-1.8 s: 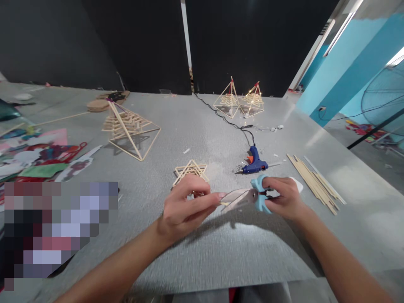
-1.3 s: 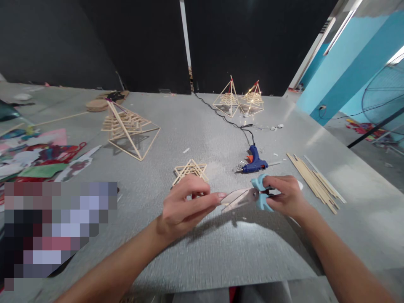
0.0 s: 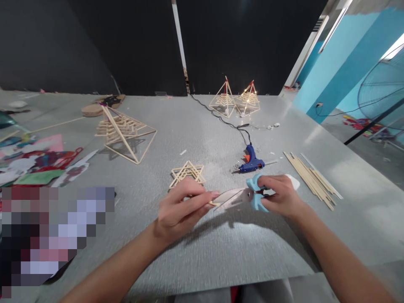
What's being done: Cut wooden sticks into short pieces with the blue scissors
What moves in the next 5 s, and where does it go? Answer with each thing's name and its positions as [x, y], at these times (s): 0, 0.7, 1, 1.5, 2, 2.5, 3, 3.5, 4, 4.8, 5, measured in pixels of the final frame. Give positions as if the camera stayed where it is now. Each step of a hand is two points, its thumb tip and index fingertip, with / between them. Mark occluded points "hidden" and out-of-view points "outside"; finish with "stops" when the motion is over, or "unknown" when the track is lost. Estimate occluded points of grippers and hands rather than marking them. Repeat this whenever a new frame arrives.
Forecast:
short wooden stick: [214, 204] [214, 203] [217, 205] [213, 204] [215, 205] [214, 206] [214, 205] [217, 215] [213, 212] stops
left hand: [208, 203]/[220, 196] [213, 206]/[217, 206] [217, 207]/[222, 205] [214, 206]/[220, 202] [208, 202]/[220, 199] [207, 204]/[220, 199] [209, 205]/[220, 198] [211, 216]/[219, 207] [207, 215]/[220, 204] stops

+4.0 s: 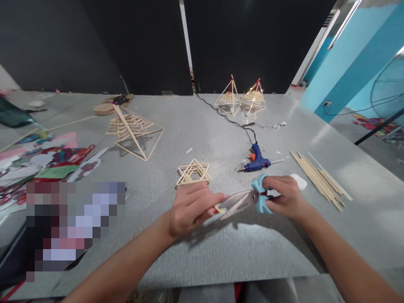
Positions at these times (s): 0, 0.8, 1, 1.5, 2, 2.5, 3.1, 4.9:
blue-handled scissors: [254, 196] [254, 197] [254, 197] [255, 195] [255, 195] [255, 195] [258, 191] [278, 190]
short wooden stick: [219, 210] [218, 208] [218, 209] [218, 208] [220, 207] [220, 207] [221, 208] [250, 205]
right hand: [265, 194]/[265, 197] [264, 194]/[264, 197] [264, 194]/[265, 197] [268, 190]/[269, 196] [264, 191]/[266, 194] [265, 191]/[266, 195] [271, 187]/[272, 194] [262, 180]/[260, 178]

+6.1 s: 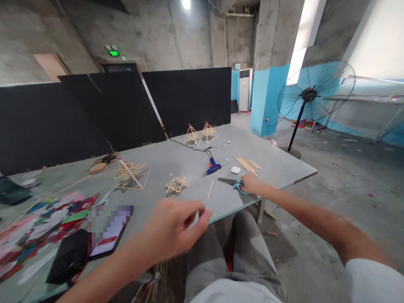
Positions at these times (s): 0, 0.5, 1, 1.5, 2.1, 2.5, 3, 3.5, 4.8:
short wooden stick: [210, 189] [211, 185] [204, 183] [208, 179] [211, 180] [214, 182] [217, 186] [221, 184] [207, 192]
long wooden stick: hidden hidden hidden [252, 164] [267, 154] [212, 178] [213, 178] [222, 178] [207, 188]
left hand: [205, 208]/[197, 211] [211, 193]/[206, 191] [203, 189]/[201, 191] [207, 186]/[206, 187] [214, 180]/[217, 182] [218, 184]/[219, 187] [220, 185]/[220, 190] [222, 190]/[224, 192] [207, 196]/[207, 206]
right hand: [238, 188]/[240, 183] [251, 177]/[253, 173] [257, 175]/[260, 172] [260, 171]/[263, 169] [268, 162]/[271, 162] [227, 188]/[228, 192] [222, 191]/[223, 192] [223, 190]/[222, 187] [203, 194]/[205, 198]

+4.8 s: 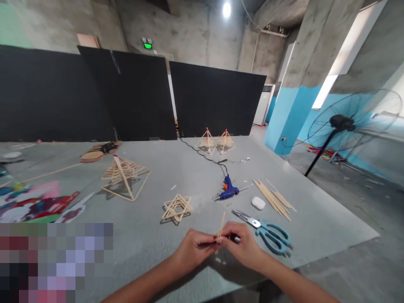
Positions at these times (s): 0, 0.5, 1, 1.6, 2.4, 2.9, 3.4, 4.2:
blue-handled scissors: [261, 227] [261, 227] [261, 227] [259, 224] [251, 217] [241, 245] [238, 250] [239, 252]
short wooden stick: [220, 232] [215, 234] [218, 233] [218, 234] [220, 237] [221, 244] [222, 249] [222, 247]
long wooden stick: [222, 226] [215, 225] [220, 222] [222, 220] [223, 227] [229, 239] [232, 246] [233, 246]
left hand: [221, 243]/[216, 256] [218, 247]/[220, 246] [221, 242]/[223, 240] [221, 242]/[224, 240] [220, 246]/[224, 247] [216, 251]/[229, 248] [213, 252]/[218, 264] [214, 247]/[220, 261]

